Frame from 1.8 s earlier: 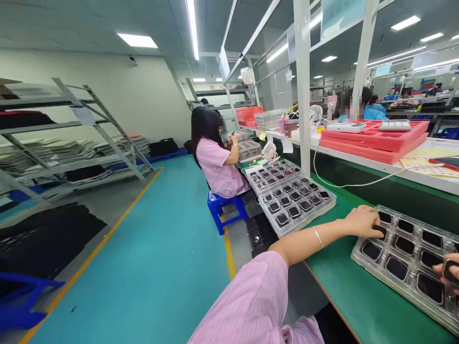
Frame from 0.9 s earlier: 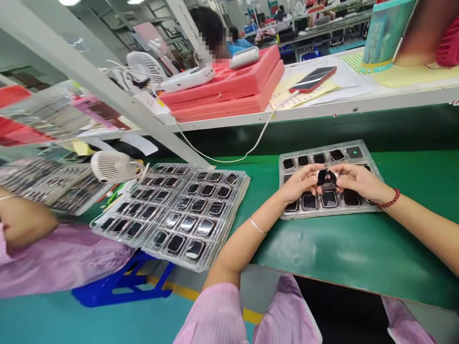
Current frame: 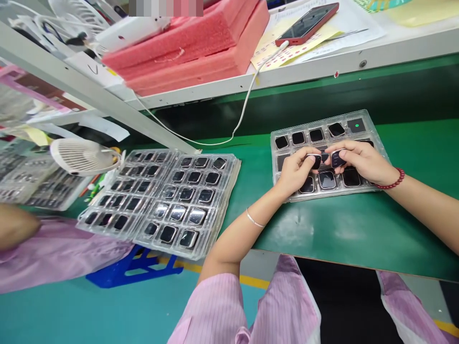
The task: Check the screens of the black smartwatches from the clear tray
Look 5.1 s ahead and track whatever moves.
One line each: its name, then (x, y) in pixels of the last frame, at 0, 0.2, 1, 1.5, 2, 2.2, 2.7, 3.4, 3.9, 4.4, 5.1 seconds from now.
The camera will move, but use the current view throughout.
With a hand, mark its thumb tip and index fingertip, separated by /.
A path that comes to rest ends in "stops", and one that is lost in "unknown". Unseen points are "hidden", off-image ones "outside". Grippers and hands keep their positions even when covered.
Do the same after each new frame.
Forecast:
left hand: (318, 156)/(319, 155) (315, 155)/(317, 150) (314, 159)/(317, 152) (314, 159)/(316, 152) (320, 159)/(314, 146) (313, 157)/(315, 150) (317, 161)/(314, 147) (313, 153)/(317, 151) (317, 159)/(316, 145) (315, 155)/(317, 151) (315, 155)/(316, 151)
right hand: (330, 156)/(325, 154) (328, 158)/(324, 151) (326, 160)/(324, 156) (325, 162)/(322, 157) (328, 169)/(320, 152) (329, 162)/(324, 158) (332, 168)/(322, 156) (328, 157)/(325, 158) (332, 165)/(324, 154) (328, 161)/(325, 158) (329, 161)/(326, 159)

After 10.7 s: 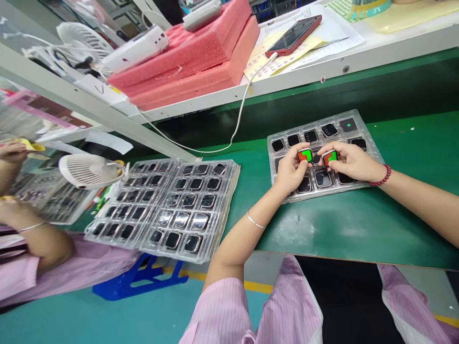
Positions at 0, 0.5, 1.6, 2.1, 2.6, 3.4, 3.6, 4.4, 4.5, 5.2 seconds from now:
black smartwatch: (305, 156) (307, 157) (306, 154) (306, 155) (305, 155) (304, 155) (304, 152) (295, 144) (293, 143) (309, 154)
black smartwatch: (329, 158) (332, 158) (331, 156) (331, 157) (330, 156) (327, 156) (328, 155) (329, 145) (339, 137) (332, 150)
left hand: (311, 159)/(308, 144) (312, 159)/(311, 149) (309, 157)/(310, 142) (311, 160)/(310, 143) (311, 161)/(309, 141) (311, 164)/(307, 142) (314, 162)/(304, 140) (283, 137)/(308, 144) (281, 138)/(307, 144) (315, 165)/(311, 144)
right hand: (327, 167)/(318, 157) (326, 166)/(320, 159) (325, 167)/(321, 157) (327, 168)/(320, 155) (329, 167)/(318, 156) (330, 167)/(317, 154) (326, 169)/(316, 148) (329, 148)/(323, 141) (339, 127)/(324, 144) (325, 166)/(322, 144)

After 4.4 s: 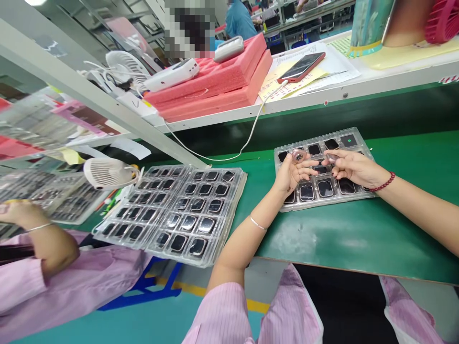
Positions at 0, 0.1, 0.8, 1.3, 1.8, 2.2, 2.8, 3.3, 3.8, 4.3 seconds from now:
black smartwatch: (299, 156) (298, 156) (312, 166) stops
black smartwatch: (331, 158) (339, 151) (333, 162) (334, 166) stops
left hand: (289, 149)/(311, 156) (287, 150)/(310, 156) (318, 176)/(314, 157) (319, 172)/(317, 159) (318, 172)/(317, 160) (318, 174)/(318, 161) stops
right hand: (330, 161)/(325, 155) (339, 143)/(325, 157) (326, 177)/(324, 157) (326, 175)/(325, 162) (327, 176)/(326, 163) (327, 176)/(325, 166) stops

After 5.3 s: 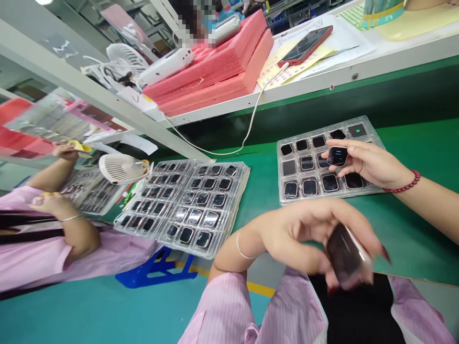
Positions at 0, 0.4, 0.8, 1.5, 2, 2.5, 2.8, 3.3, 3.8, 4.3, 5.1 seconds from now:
black smartwatch: (349, 256) (313, 160) (313, 164) (314, 166) (313, 166) (314, 168) (311, 167) (313, 159) (317, 161) stops
black smartwatch: (337, 156) (344, 149) (335, 163) (334, 164) (335, 164) (337, 167) (335, 165) (335, 161) (329, 160) (327, 165) (326, 166)
left hand: (340, 277)/(370, 241) (322, 170)/(318, 149) (322, 172)/(317, 157) (317, 174)/(318, 158) (317, 173)/(318, 159) (319, 167)/(319, 161) (321, 170)/(317, 159) (315, 164)/(313, 147) (317, 165)/(319, 148) (323, 172)/(319, 150) (322, 172)/(317, 153)
right hand: (339, 147)/(325, 144) (340, 146)/(332, 142) (331, 167)/(322, 159) (336, 171)/(324, 158) (333, 170)/(324, 159) (330, 169)/(325, 163) (334, 170)/(324, 159) (336, 167)/(322, 150) (331, 165)/(323, 150) (330, 172)/(323, 158) (330, 172)/(323, 159)

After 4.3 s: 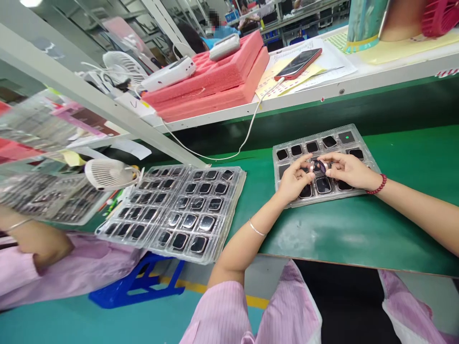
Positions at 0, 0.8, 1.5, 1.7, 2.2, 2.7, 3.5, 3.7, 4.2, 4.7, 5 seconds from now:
black smartwatch: (313, 166) (312, 167) (306, 170) (308, 168) (287, 168) (288, 169) hidden hidden hidden hidden hidden
black smartwatch: (321, 168) (319, 169) (328, 169) (327, 168) (333, 158) (344, 135) (348, 138) stops
left hand: (317, 175)/(313, 155) (317, 175)/(312, 158) (314, 173)/(310, 160) (314, 173)/(311, 158) (288, 167)/(292, 164) (289, 168)/(293, 163) (307, 165)/(308, 160) (306, 163)/(310, 160) (307, 169)/(307, 155) (307, 167)/(306, 153) (310, 171)/(305, 153)
right hand: (323, 175)/(317, 162) (323, 175)/(317, 163) (326, 174)/(317, 165) (327, 175)/(318, 164) (336, 148)/(334, 147) (337, 139)/(333, 137) (320, 161)/(320, 158) (319, 159)/(320, 158) (320, 166)/(315, 157) (321, 168)/(313, 157) (319, 170)/(313, 160)

